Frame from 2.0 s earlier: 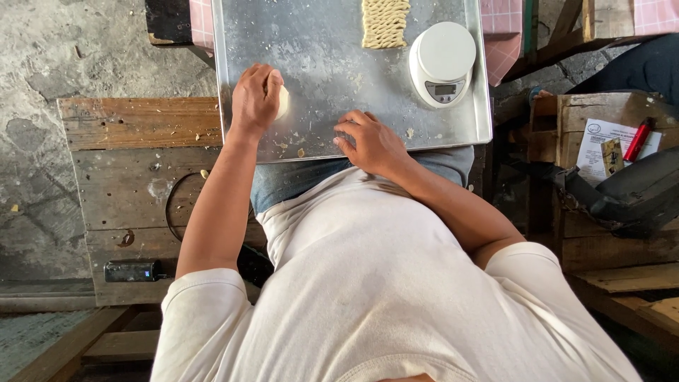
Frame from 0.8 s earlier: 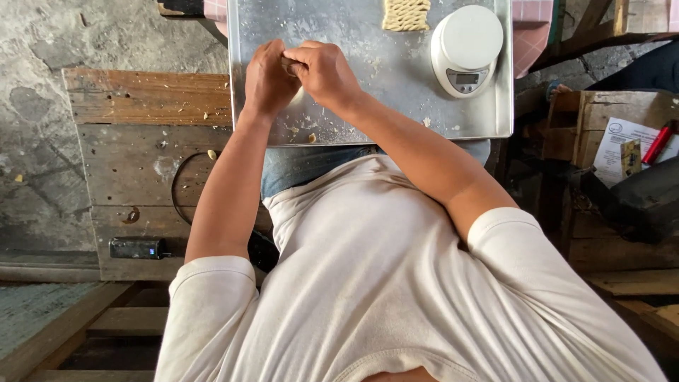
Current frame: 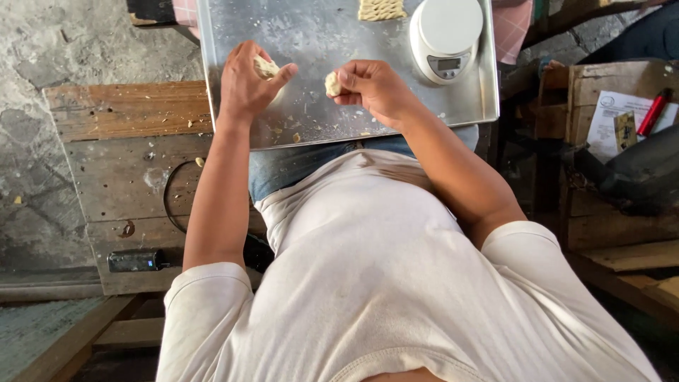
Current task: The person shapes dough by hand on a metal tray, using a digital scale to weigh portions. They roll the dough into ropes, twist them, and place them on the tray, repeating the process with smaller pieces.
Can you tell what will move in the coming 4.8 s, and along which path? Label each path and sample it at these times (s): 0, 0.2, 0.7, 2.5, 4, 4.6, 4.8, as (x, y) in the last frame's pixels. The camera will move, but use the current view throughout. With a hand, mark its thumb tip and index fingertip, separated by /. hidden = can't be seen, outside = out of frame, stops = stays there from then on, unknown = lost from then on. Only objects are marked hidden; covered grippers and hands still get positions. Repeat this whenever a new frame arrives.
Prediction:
small dough piece: (333, 84) (338, 94) (365, 86) (453, 19) (275, 65) (454, 24) (454, 21)
left hand: (294, 68)/(263, 64) (287, 76)/(264, 64) (288, 77)/(262, 52) (286, 74)/(266, 55) (277, 71)/(267, 59) (257, 56)/(210, 10) (264, 46)/(231, 8)
right hand: (337, 76)/(331, 83) (341, 96)/(344, 92) (364, 90)/(358, 76) (442, 5)/(438, 9) (282, 71)/(281, 76) (462, 21)/(466, 8) (445, 21)/(442, 19)

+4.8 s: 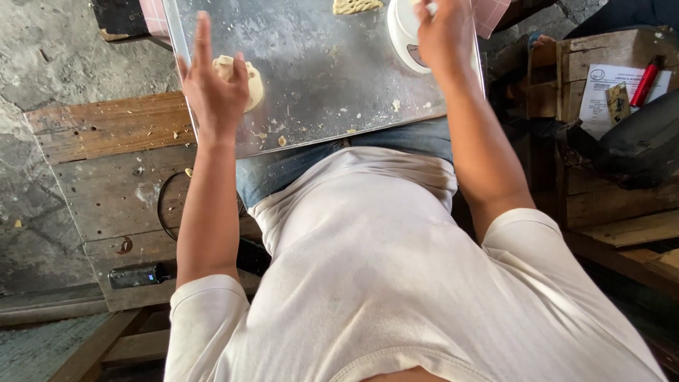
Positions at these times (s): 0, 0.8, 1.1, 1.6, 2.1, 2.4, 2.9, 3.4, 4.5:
small dough piece: (431, 7) (332, 78) (334, 81) (341, 83) (341, 87) (339, 86) (341, 87) (340, 88) (334, 82)
left hand: (239, 51)/(199, 17) (335, 83)/(329, 62) (335, 87)/(332, 77) (341, 92)/(337, 70) (338, 89)/(334, 69) (338, 88)/(339, 81) (346, 97)/(338, 78) (342, 89)/(338, 82) (332, 85)/(334, 78)
right hand: (422, 8)/(417, 7) (335, 84)/(335, 76) (336, 84)/(338, 76) (337, 81)/(337, 94) (338, 84)/(332, 96) (334, 83)/(325, 93) (340, 81)/(339, 94) (334, 85)/(333, 99) (334, 81)/(330, 74)

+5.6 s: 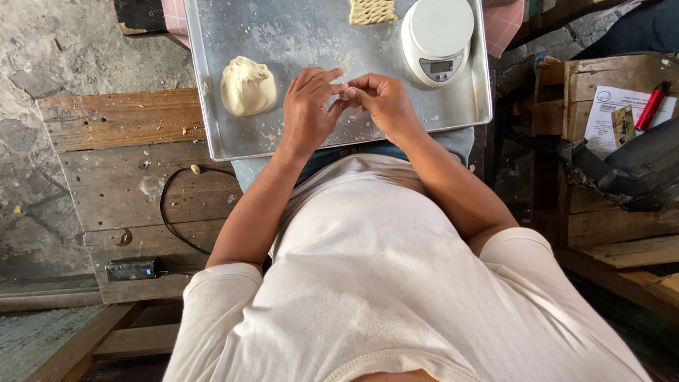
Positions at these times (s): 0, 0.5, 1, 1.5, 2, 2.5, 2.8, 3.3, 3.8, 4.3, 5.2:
left hand: (350, 92)/(345, 87) (353, 97)/(354, 78) (351, 97)/(349, 77) (348, 94)/(347, 83) (346, 93)/(345, 82) (349, 97)/(350, 83) (350, 94)/(345, 89) (346, 95)/(346, 90) (287, 72)/(265, 48) (297, 73)/(282, 50) (303, 69)/(288, 46)
right hand: (344, 90)/(341, 89) (350, 89)/(347, 101) (344, 91)/(344, 101) (345, 90)/(340, 98) (344, 89)/(339, 93) (348, 86)/(352, 91) (343, 93)/(348, 95) (344, 92)/(341, 87) (336, 79)/(330, 51) (270, 35)/outside (307, 80)/(306, 36)

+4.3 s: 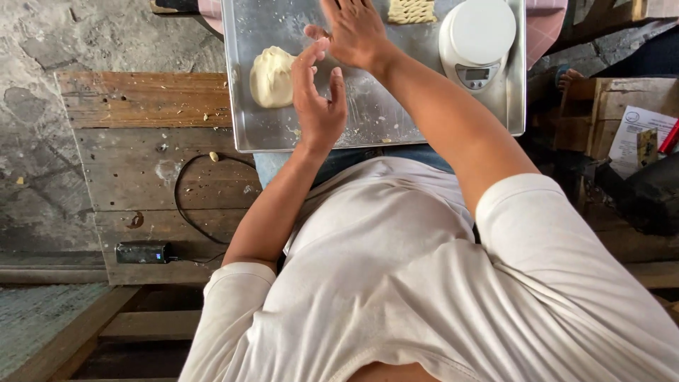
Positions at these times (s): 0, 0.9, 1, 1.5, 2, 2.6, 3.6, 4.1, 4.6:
small dough piece: hidden hidden hidden hidden hidden hidden (373, 71) (362, 59) (361, 59)
left hand: (335, 70)/(324, 45) (341, 67)/(331, 41) (342, 66)/(333, 41) (343, 70)/(337, 44) (344, 69)/(339, 43) (345, 69)/(339, 41) (307, 75)/(312, 32) (342, 66)/(331, 40) (359, 72)/(353, 40)
right hand: (305, 27)/outside (339, 76)/(342, 31) (345, 113)/(351, 60) (317, 54)/outside (320, 53)/(324, 5) (323, 66)/(326, 16) (324, 107)/(327, 50) outside/(374, 19) (361, 68)/(358, 30)

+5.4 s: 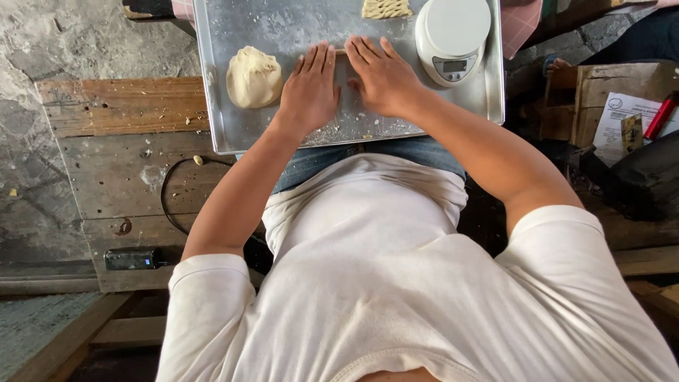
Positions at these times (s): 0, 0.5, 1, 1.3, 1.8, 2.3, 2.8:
small dough piece: (341, 52) (347, 66) (347, 59) (347, 66) (352, 71) stops
left hand: (341, 85)/(331, 48) (348, 102)/(341, 61) (344, 83)/(339, 51) (344, 99)/(339, 65) (349, 102)/(343, 66) (352, 92)/(342, 61) (351, 101)/(341, 68)
right hand: (348, 80)/(347, 44) (354, 86)/(351, 50) (359, 81)/(352, 46) (357, 98)/(356, 62) (362, 95)/(360, 61) (355, 91)/(355, 58) (357, 97)/(360, 63)

